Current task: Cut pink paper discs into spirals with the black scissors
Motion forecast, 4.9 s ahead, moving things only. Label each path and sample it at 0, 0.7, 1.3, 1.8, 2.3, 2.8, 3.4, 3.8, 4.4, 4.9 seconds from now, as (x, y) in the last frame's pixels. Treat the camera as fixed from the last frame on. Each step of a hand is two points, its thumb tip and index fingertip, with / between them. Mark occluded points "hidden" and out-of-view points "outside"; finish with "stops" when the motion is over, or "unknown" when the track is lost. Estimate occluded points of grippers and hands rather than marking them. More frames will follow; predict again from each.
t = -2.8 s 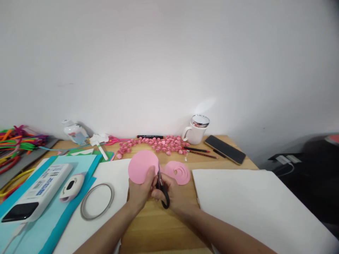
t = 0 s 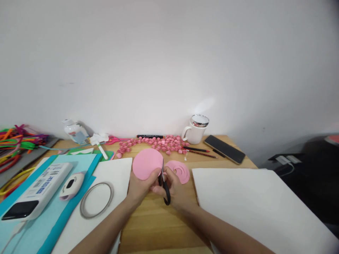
left hand: (157, 169)/(150, 167) (156, 169)/(151, 168) (156, 168)/(152, 172) (157, 169)/(151, 164) (156, 169)/(152, 165) (157, 168)/(154, 167) (157, 169)/(155, 168) (156, 166)/(152, 170) (158, 168)/(153, 162) (157, 167)/(154, 174)

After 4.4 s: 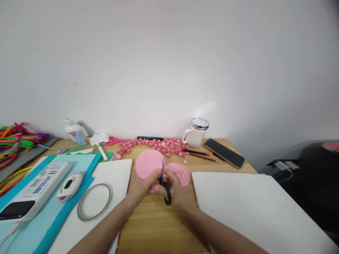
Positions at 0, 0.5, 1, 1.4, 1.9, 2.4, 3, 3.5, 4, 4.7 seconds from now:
left hand: (159, 169)/(153, 163) (157, 169)/(154, 176) (158, 169)/(153, 167) (159, 170)/(153, 166) (157, 169)/(153, 175) (156, 167)/(153, 176) (158, 170)/(154, 171) (156, 167)/(150, 185) unknown

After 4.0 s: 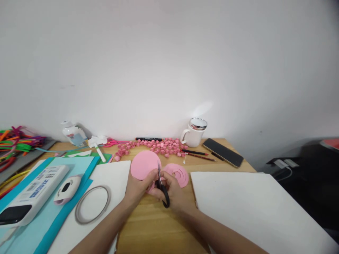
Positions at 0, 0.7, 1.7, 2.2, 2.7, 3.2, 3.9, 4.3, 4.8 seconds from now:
right hand: (149, 194)/(155, 184) (151, 191)/(158, 181) (151, 192)/(158, 181) (151, 190)/(158, 181) (151, 190)/(156, 184) (152, 191)/(158, 178) (153, 187)/(157, 179) (151, 189)/(158, 182) (152, 189)/(160, 178)

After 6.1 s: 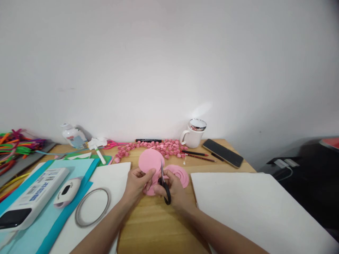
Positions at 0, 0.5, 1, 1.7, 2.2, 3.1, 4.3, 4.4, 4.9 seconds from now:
left hand: (157, 170)/(149, 183) (157, 171)/(149, 182) (155, 169)/(151, 178) (158, 171)/(149, 185) (157, 171)/(150, 182) (156, 170)/(152, 184) (157, 170)/(151, 185) (157, 170)/(150, 185) (153, 168)/(151, 175)

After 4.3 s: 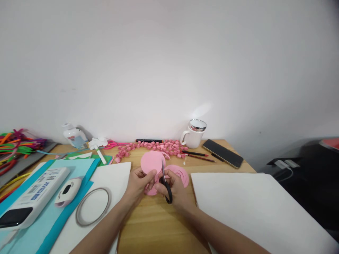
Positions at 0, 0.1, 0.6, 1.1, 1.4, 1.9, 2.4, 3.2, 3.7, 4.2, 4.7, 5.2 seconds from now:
left hand: (157, 170)/(151, 185) (157, 170)/(151, 184) (153, 167)/(151, 175) (157, 170)/(152, 179) (156, 170)/(151, 180) (156, 169)/(151, 178) (154, 168)/(150, 180) (155, 169)/(147, 184) (154, 168)/(148, 180) (157, 169)/(149, 185) stops
right hand: (154, 187)/(159, 180) (154, 187)/(159, 180) (153, 187)/(159, 182) (153, 189)/(160, 179) (154, 188)/(162, 178) (154, 186)/(162, 180) (152, 190)/(159, 182) (152, 189)/(158, 181) (153, 189)/(158, 183) (151, 194)/(159, 182) (152, 190)/(159, 181) (152, 190)/(159, 183)

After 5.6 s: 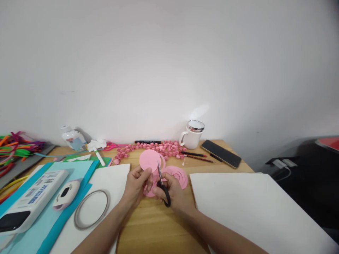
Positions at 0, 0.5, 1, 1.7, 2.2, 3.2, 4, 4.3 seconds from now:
left hand: (152, 169)/(150, 177) (156, 171)/(150, 182) (157, 172)/(150, 185) (156, 171)/(150, 181) (154, 170)/(152, 178) (156, 172)/(153, 178) (155, 170)/(149, 184) (157, 173)/(151, 185)

